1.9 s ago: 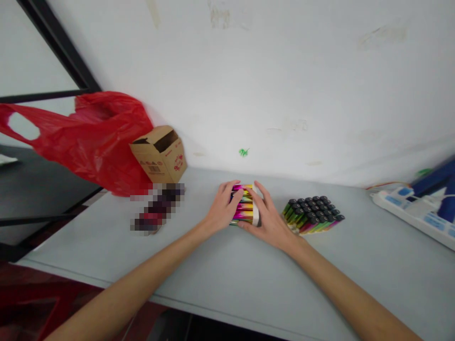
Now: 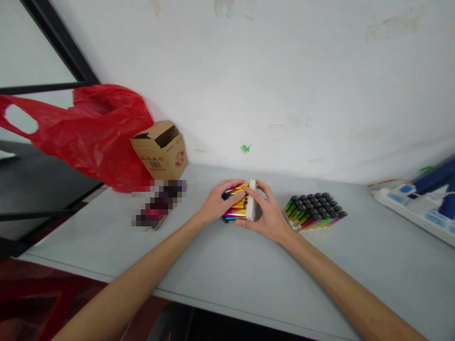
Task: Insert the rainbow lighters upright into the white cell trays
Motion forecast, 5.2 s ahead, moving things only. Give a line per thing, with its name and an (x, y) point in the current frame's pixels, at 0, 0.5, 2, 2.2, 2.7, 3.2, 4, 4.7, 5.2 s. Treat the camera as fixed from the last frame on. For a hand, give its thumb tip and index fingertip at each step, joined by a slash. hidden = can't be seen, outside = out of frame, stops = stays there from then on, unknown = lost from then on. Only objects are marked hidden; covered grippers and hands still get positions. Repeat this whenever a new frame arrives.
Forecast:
bunch of pink, blue and gold lighters: (235, 203) (235, 203) (237, 204) (237, 202) (238, 204) (235, 202) (221, 199) stops
left hand: (244, 192)/(246, 182) (234, 187)/(237, 186) (243, 201)/(246, 188) (246, 208)/(248, 192) (238, 204)/(241, 192) (225, 194)/(231, 194) (250, 201)/(254, 199) (237, 198)/(243, 198) (238, 198)/(242, 191)
right hand: (236, 223)/(242, 187) (237, 223)/(244, 190) (237, 220)/(243, 192) (236, 222)/(243, 192) (238, 223)/(246, 193) (239, 221)/(247, 192) (237, 225)/(248, 183) (240, 226)/(249, 187) (245, 222)/(247, 190)

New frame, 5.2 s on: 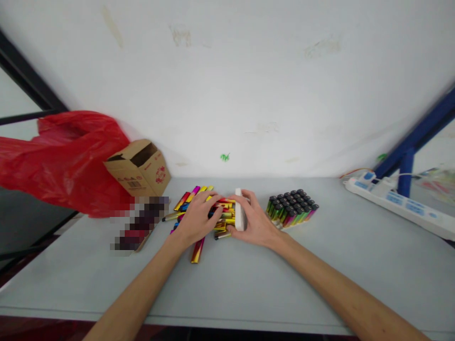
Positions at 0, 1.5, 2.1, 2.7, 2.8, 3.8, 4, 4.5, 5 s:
white cell tray: (239, 210) (247, 206) (298, 245) (337, 215) stops
white cell tray: (291, 223) (291, 223) (291, 223) (291, 223) (291, 223) (276, 219) (272, 216) (272, 219) (267, 231)
bunch of green, pink and gold lighters: (292, 208) (292, 208) (292, 208) (292, 208) (292, 208) (277, 204) (273, 202) (272, 201) (259, 212)
left hand: (221, 207)/(226, 200) (224, 231)/(238, 219) (233, 226)/(239, 221) (232, 239)/(237, 218) (231, 238)/(235, 215) (230, 222)/(236, 217) (230, 219)/(236, 215) (228, 214)/(232, 211) (251, 205)/(251, 195)
right hand: (230, 230)/(229, 197) (241, 223)/(237, 193) (303, 241)/(297, 216) (346, 210)/(347, 207) (346, 211)/(347, 207) (268, 224)/(302, 189) (263, 221)/(295, 185) (270, 225)/(286, 182) (268, 241)/(265, 185)

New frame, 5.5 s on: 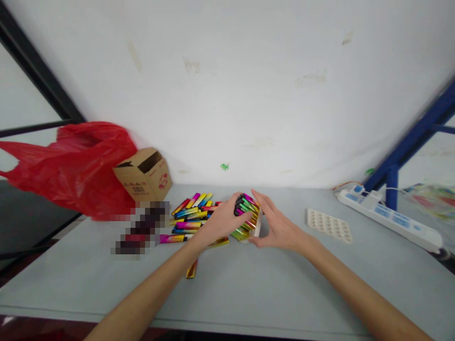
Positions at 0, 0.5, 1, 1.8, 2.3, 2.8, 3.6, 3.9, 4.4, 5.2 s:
white cell tray: (256, 225) (257, 225) (227, 215) (214, 218) (214, 217) (214, 217) (214, 217) (214, 216) (215, 217) (224, 216)
bunch of green, pink and gold lighters: (245, 216) (244, 216) (214, 209) (202, 216) (202, 214) (200, 216) (202, 215) (202, 216) (203, 216) (208, 216)
left hand: (250, 213)/(247, 197) (245, 209)/(243, 195) (213, 199)/(215, 193) (202, 201)/(201, 196) (212, 200)/(215, 196) (211, 202)/(213, 198) (208, 197)/(212, 197) (204, 196)/(210, 195) (205, 196)/(208, 198) (199, 198)/(203, 202)
right hand: (251, 242)/(252, 190) (244, 243)/(254, 195) (218, 235)/(220, 192) (207, 239)/(209, 196) (205, 239)/(211, 195) (206, 240)/(208, 196) (207, 240)/(210, 196) (206, 240)/(211, 196) (206, 240)/(213, 195) (217, 237)/(222, 194)

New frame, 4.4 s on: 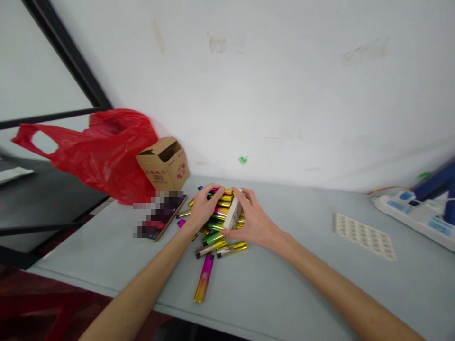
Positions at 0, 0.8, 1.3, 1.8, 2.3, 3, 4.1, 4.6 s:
white cell tray: (232, 211) (243, 211) stops
left hand: (223, 189)/(225, 191) (216, 191)/(220, 194) (216, 192)/(221, 197) (216, 193)/(222, 195) (235, 200)/(244, 191) (215, 192)/(221, 192) (240, 203)/(248, 193) (233, 201)/(238, 196)
right hand: (222, 234)/(231, 189) (234, 233)/(240, 188) (235, 234)/(239, 186) stops

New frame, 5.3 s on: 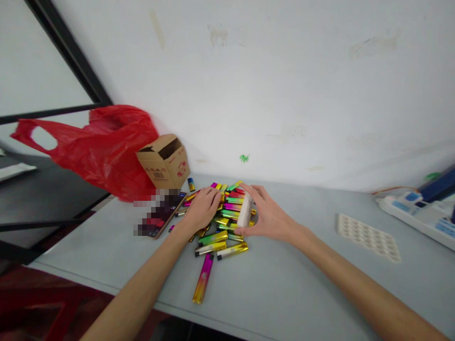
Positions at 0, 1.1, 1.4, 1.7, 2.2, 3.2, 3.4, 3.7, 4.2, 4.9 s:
white cell tray: (368, 237) (368, 237) (368, 237) (368, 237) (368, 237) (368, 237) (368, 237) (368, 237) (368, 237) (352, 236)
white cell tray: (245, 209) (244, 208) (252, 208) (260, 207) (256, 209) (276, 215) (299, 206) (300, 200) (294, 205) (295, 206)
bunch of green, pink and gold lighters: (227, 207) (216, 208) (223, 211) (223, 210) (216, 210) (221, 208) stops
left hand: (221, 195)/(223, 198) (241, 205)/(247, 198) (239, 201)/(245, 196) (237, 201)/(243, 199) (252, 211)/(258, 204) (254, 210)/(253, 206) (248, 206)/(254, 203) (244, 208)/(256, 204) (249, 209)/(255, 205) (226, 265)/(245, 245)
right hand: (236, 233)/(240, 183) (236, 231)/(237, 186) (244, 231)/(243, 186) (254, 232)/(249, 185) (253, 235)/(246, 185) (270, 241)/(266, 197) (293, 221)/(301, 193) (291, 206)/(308, 190) (289, 221)/(299, 200) (335, 245)/(332, 226)

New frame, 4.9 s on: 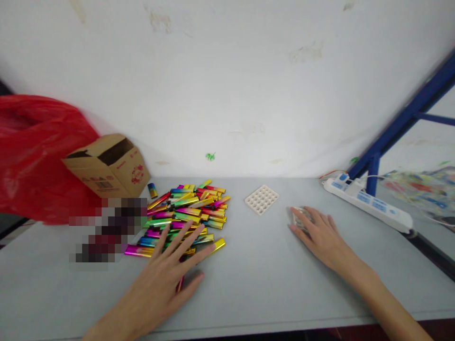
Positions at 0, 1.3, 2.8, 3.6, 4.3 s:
white cell tray: (304, 218) (285, 194) stops
white cell tray: (262, 199) (252, 209) (248, 218) (250, 218) (245, 217)
magenta and gold lighter: (181, 282) (216, 265) (213, 211) (227, 199) (260, 198)
left hand: (197, 271)/(216, 247) (202, 266)/(215, 255) (224, 208)/(214, 223) (239, 200)/(231, 200) (264, 199)/(261, 196)
right hand: (295, 228)/(292, 211) (251, 220)/(253, 200) (250, 233)/(245, 205) (262, 234)/(259, 196) (259, 233)/(257, 203)

